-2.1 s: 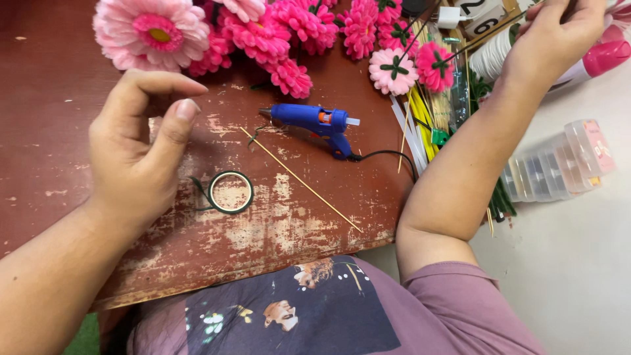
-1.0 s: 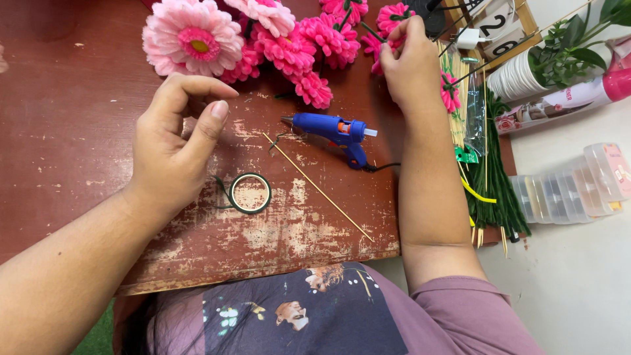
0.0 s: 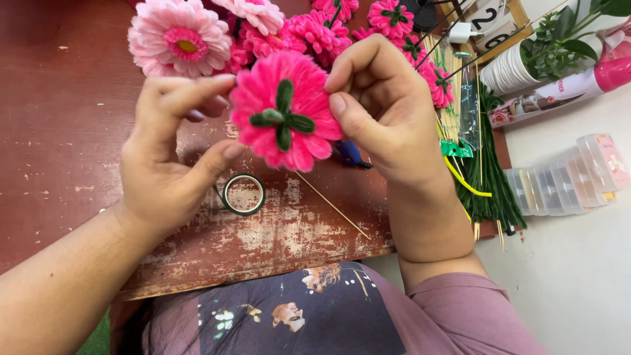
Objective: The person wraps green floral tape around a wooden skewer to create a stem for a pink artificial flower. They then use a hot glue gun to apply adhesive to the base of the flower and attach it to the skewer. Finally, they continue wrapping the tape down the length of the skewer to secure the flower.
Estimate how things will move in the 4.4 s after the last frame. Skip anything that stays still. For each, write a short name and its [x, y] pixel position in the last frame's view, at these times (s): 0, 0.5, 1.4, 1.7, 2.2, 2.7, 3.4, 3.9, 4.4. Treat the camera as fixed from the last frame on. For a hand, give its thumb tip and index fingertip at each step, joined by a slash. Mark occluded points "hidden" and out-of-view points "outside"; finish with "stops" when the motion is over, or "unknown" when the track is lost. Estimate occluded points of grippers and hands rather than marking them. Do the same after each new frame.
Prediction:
hot pink pipe-cleaner flower with short green stem: [285, 110] [250, 115] [222, 114] [227, 115] [226, 113] [230, 115] [226, 112] [227, 105] [242, 105]
left hand: [241, 143]/[222, 81] [243, 135]/[225, 79] [242, 148]/[211, 74] [267, 160]/[186, 50] [254, 153]/[195, 65] [254, 155]/[209, 69] [248, 148]/[203, 64] [244, 144]/[217, 62] [237, 139]/[237, 71]
right hand: [331, 96]/[336, 84] [294, 106]/[295, 94] [253, 129]/[259, 119] [262, 114]/[263, 108] [253, 117]/[255, 111] [253, 118]/[257, 116] [253, 115]/[253, 111] [255, 114]/[255, 109] [256, 125]/[248, 96]

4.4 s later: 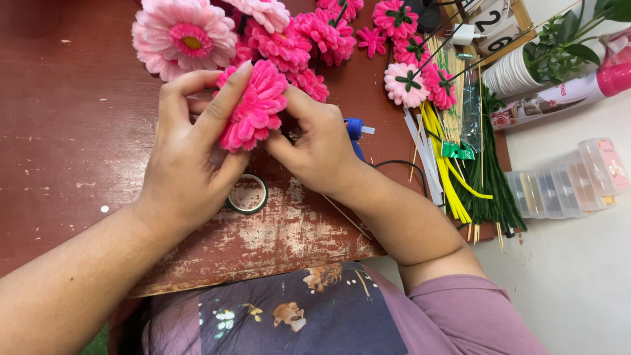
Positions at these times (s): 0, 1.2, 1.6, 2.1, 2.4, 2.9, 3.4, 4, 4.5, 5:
hot pink pipe-cleaner flower with short green stem: [251, 105] [234, 89] [233, 92] [235, 95] [229, 92] [231, 93] [233, 95] [227, 92] [200, 61] [201, 62]
left hand: [242, 139]/[245, 70] [237, 118]/[223, 97] [231, 120]/[227, 107] [232, 120]/[228, 115] [227, 118]/[221, 106] [228, 120]/[220, 91] [232, 122]/[221, 98] [224, 116]/[218, 103] [201, 88]/[191, 77] [205, 95]/[192, 74]
right hand: [262, 125]/[254, 95] [252, 112]/[259, 101] [250, 116]/[251, 105] [250, 119]/[255, 108] [250, 117]/[263, 102] [252, 116]/[254, 103] [253, 116]/[259, 106] [253, 121]/[257, 112] [266, 153]/[283, 144] [290, 171]/[305, 163]

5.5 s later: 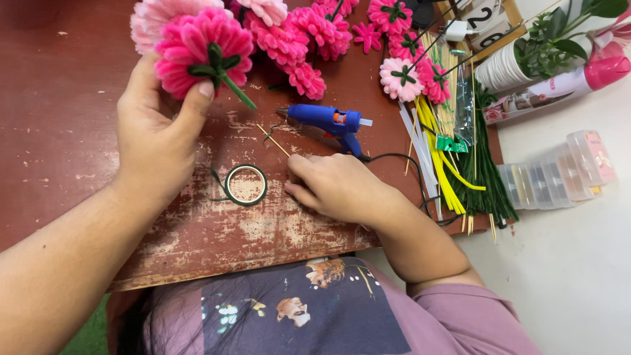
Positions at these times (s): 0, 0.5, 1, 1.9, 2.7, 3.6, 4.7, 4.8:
hot pink pipe-cleaner flower with short green stem: [204, 54] [201, 50] [175, 37] [236, 97] [245, 107] [235, 98] [204, 67] [204, 66]
blue hot glue gun: [326, 120] [326, 120] [326, 120] [340, 149] [334, 154] [336, 158] [314, 115] [314, 113]
wooden skewer: [286, 153] [304, 181] [300, 176] stops
left hand: [207, 84]/[195, 62] [214, 80]/[197, 52] [195, 71]/[165, 47] [236, 119]/[222, 82] [247, 127]/[235, 90] [232, 117]/[224, 81] [210, 92]/[182, 58] [210, 92]/[182, 58]
right hand: [288, 188]/[302, 179] [274, 190]/[293, 184] [391, 150]/[385, 88] [323, 168]/[324, 156] [315, 170]/[319, 160] [317, 174]/[322, 162] [307, 131]/[330, 131] [314, 129]/[329, 114]

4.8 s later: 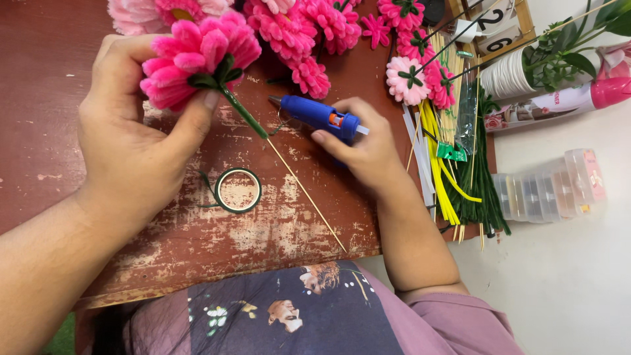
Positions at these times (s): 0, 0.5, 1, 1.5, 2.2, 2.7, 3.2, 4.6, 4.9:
hot pink pipe-cleaner flower with short green stem: [201, 61] [203, 64] [200, 60] [138, 24] [181, 56] [188, 67] [192, 73] [198, 74] [198, 78]
wooden skewer: [304, 190] [282, 171] [294, 182] [337, 147] [370, 176] [327, 208] [318, 215] [325, 216] [328, 220]
left hand: [207, 91]/[176, 50] [209, 94]/[179, 54] [206, 91]/[175, 50] [172, 53]/[114, 8] [202, 91]/[147, 44] [208, 95]/[157, 47] [217, 99]/[168, 57] [220, 104]/[174, 54] [222, 110]/[177, 59]
right hand: [317, 133]/[334, 117] [297, 191]/[294, 176] [307, 191]/[302, 170] [376, 167]/[363, 167] [422, 179]/[363, 172] [344, 203]/[322, 188] [332, 209]/[315, 193] [312, 212]/[303, 194] [309, 222]/[298, 203]

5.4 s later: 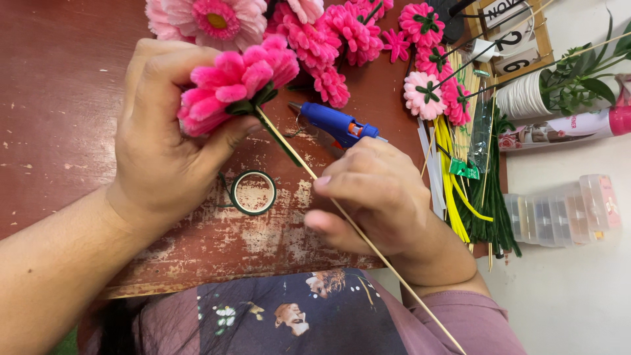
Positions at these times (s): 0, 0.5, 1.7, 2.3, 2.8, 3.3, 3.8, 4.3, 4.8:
wooden skewer: [362, 233] [362, 234] [356, 238] [361, 240] [360, 245] stops
left hand: [253, 116]/[216, 62] [264, 120]/[217, 59] [249, 118]/[202, 61] stops
right hand: [309, 217]/[323, 189] [304, 180]/[319, 172] [303, 189]/[303, 184] [306, 188]/[304, 184] [304, 192]/[307, 187] [302, 193]/[306, 188] stops

